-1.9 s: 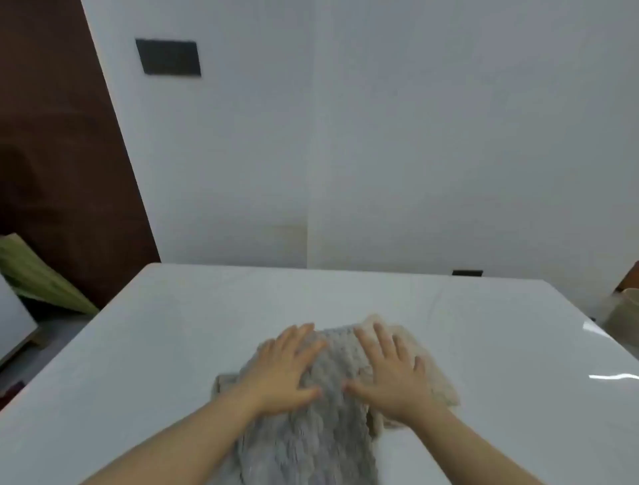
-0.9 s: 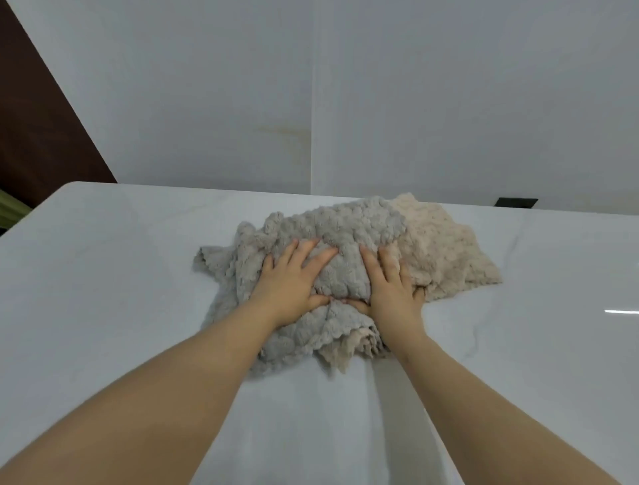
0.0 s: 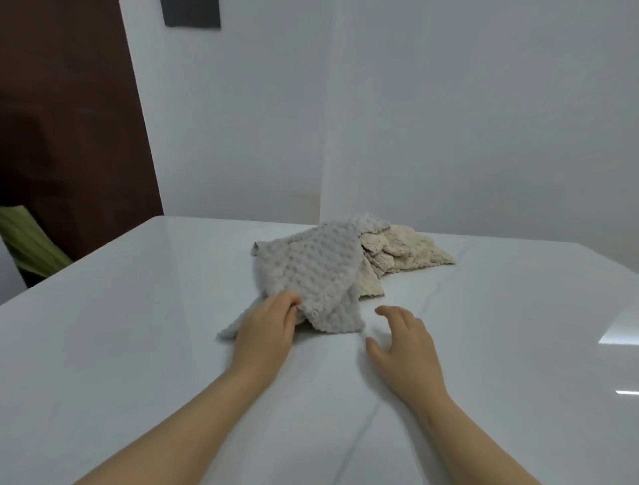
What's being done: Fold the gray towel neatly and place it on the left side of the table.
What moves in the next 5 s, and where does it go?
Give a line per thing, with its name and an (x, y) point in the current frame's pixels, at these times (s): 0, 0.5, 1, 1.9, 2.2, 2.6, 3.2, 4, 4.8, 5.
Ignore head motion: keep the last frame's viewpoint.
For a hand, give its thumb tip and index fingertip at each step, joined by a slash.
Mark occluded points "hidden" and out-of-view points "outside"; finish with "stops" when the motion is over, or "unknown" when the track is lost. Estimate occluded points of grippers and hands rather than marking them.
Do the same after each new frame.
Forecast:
gray textured towel: (310, 278) (305, 313) (329, 375) (334, 383) (346, 390) (338, 376) (337, 380) (341, 373) (327, 394) (329, 384)
left hand: (293, 303)/(299, 305) (299, 330)/(300, 324) (287, 314)/(284, 335) (291, 304)/(277, 299) (333, 326)/(337, 301) (299, 294)/(290, 284) (289, 313)/(293, 298) (311, 332)/(305, 306) (272, 476)/(293, 374) (282, 452)/(293, 374)
right hand: (368, 334)/(371, 302) (370, 341)/(355, 316) (397, 368)/(414, 398) (366, 313)/(370, 299) (366, 316)/(366, 309) (384, 318)/(375, 315) (378, 324)/(373, 303) (374, 334)/(380, 307) outside/(371, 387) (386, 481)/(370, 386)

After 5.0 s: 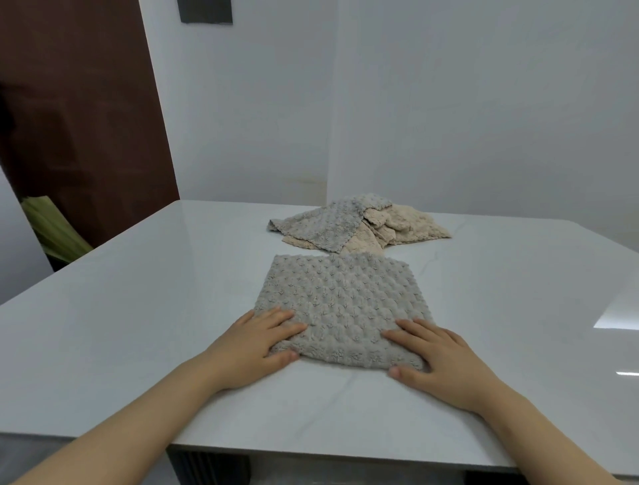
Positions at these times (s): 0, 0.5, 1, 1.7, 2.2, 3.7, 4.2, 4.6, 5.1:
gray textured towel: (342, 310) (342, 305) (347, 298) (345, 320) (343, 305) (344, 298) (348, 307) (350, 299) (365, 296)
left hand: (308, 358)/(311, 317) (262, 321)/(272, 303) (273, 290)/(281, 289) (266, 295)/(262, 303) (277, 267)/(274, 276) (272, 256)/(277, 259) (297, 284)/(301, 275) (340, 275)/(341, 255) (381, 298)/(368, 274)
right hand: (387, 374)/(375, 323) (427, 339)/(417, 320) (436, 305)/(435, 314) (434, 301)/(426, 312) (417, 261)/(412, 267) (413, 262)/(410, 261) (406, 298)/(410, 277) (408, 276)/(428, 266) (424, 283)/(434, 290)

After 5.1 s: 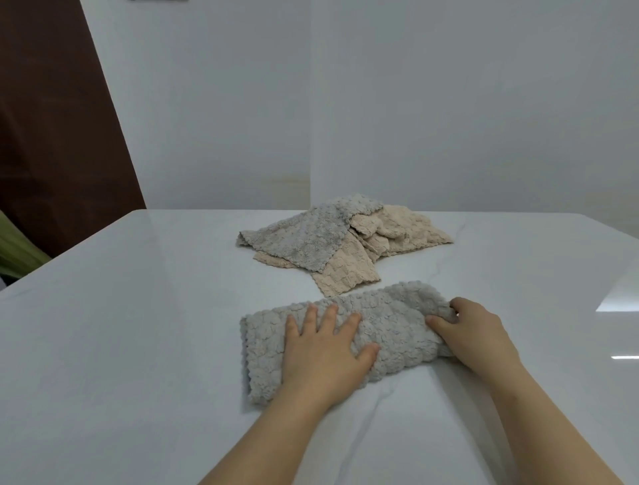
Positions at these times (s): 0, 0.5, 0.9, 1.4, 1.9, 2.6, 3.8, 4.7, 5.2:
gray textured towel: (354, 335) (351, 336) (334, 340) (282, 337) (285, 342) (296, 343) (273, 342) (79, 271) (62, 281)
left hand: (375, 339)/(357, 303) (350, 338)/(335, 301) (300, 339)/(303, 309) (244, 284)/(258, 277) (254, 308)/(260, 278) (281, 332)/(264, 296) (234, 337)/(241, 313) (34, 273)/(51, 255) (8, 281)/(35, 269)
right hand: (429, 314)/(442, 325) (425, 305)/(430, 310) (398, 278)/(394, 278) (262, 323)/(261, 323) (293, 331)/(288, 317) (303, 325)/(313, 299) (295, 333)/(302, 322) (83, 271)/(103, 265) (65, 279)/(88, 274)

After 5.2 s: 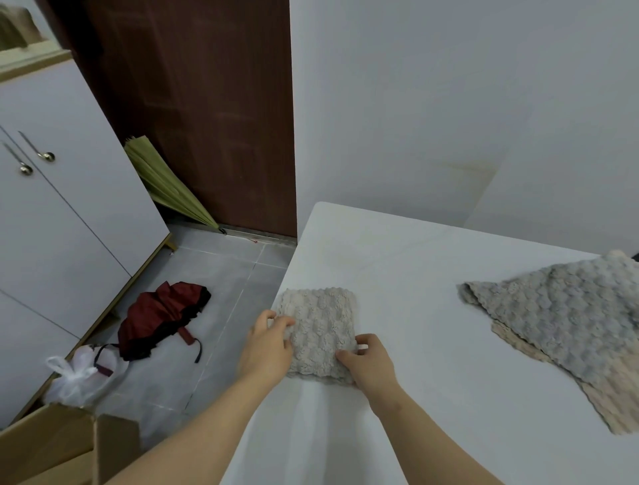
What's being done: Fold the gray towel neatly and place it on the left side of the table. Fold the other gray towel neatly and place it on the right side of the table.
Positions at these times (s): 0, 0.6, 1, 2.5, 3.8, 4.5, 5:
gray textured towel: (561, 315) (561, 315) (561, 315) (624, 469) outside outside (598, 478)
left hand: (284, 336)/(293, 316) (393, 342)/(399, 322) (555, 390)/(558, 371) outside outside/(598, 470) (600, 475)/(605, 458) (576, 422)/(561, 388)
right hand: (338, 350)/(348, 339) (446, 376)/(444, 370) outside/(620, 406) outside outside outside outside

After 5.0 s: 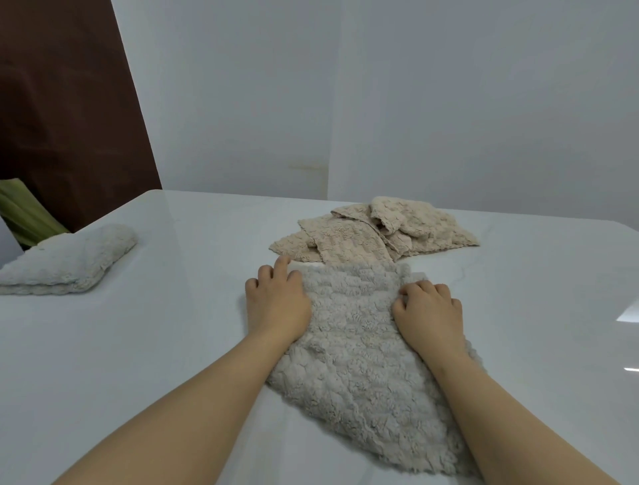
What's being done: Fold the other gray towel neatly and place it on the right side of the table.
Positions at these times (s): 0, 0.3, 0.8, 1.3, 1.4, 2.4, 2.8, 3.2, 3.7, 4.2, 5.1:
gray textured towel: (361, 360) (361, 359) (363, 363) (363, 356) (360, 348) (357, 337) (351, 375) (351, 366) (353, 382) (352, 357) (350, 359)
left hand: (298, 282)/(297, 265) (299, 283)/(302, 280) (320, 375)/(322, 346) (292, 337)/(286, 346) (284, 331)/(279, 338) (272, 318)/(273, 316) (270, 341)/(265, 346) (250, 325)/(261, 319) (247, 311)/(249, 313) (254, 292)/(256, 295) (253, 294)/(254, 294)
right hand: (403, 290)/(403, 285) (404, 296)/(403, 275) (377, 349)/(374, 352) (356, 453)/(348, 410) (387, 435)/(363, 391) (440, 344)/(443, 347) (437, 362)/(441, 366) (444, 358)/(433, 350) (450, 352)/(450, 334) (439, 310)/(440, 300) (435, 312)/(433, 312)

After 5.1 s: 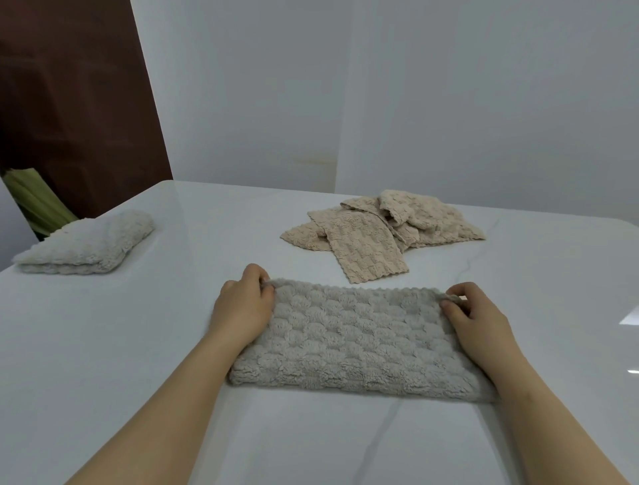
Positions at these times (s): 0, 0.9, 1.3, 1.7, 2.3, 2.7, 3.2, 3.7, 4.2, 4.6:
gray textured towel: (359, 340) (377, 337) (376, 336) (380, 329) (387, 326) (388, 324) (388, 325) (368, 324) (352, 314) (348, 318)
left hand: (267, 277)/(268, 278) (292, 272)/(295, 263) (300, 291)/(304, 270) (366, 314)/(364, 279) (397, 325)/(377, 286) (394, 324)/(378, 290) (343, 313)/(344, 287) (320, 284)/(337, 288) (325, 264)/(343, 263) (327, 294)/(319, 278)
right hand: (442, 298)/(440, 298) (477, 286)/(471, 272) (455, 333)/(460, 280) (445, 320)/(473, 283) (481, 324)/(498, 340) (471, 303)/(475, 307) (474, 290)/(475, 289) (410, 281)/(398, 269) (365, 309)/(347, 285) (360, 301)/(347, 286)

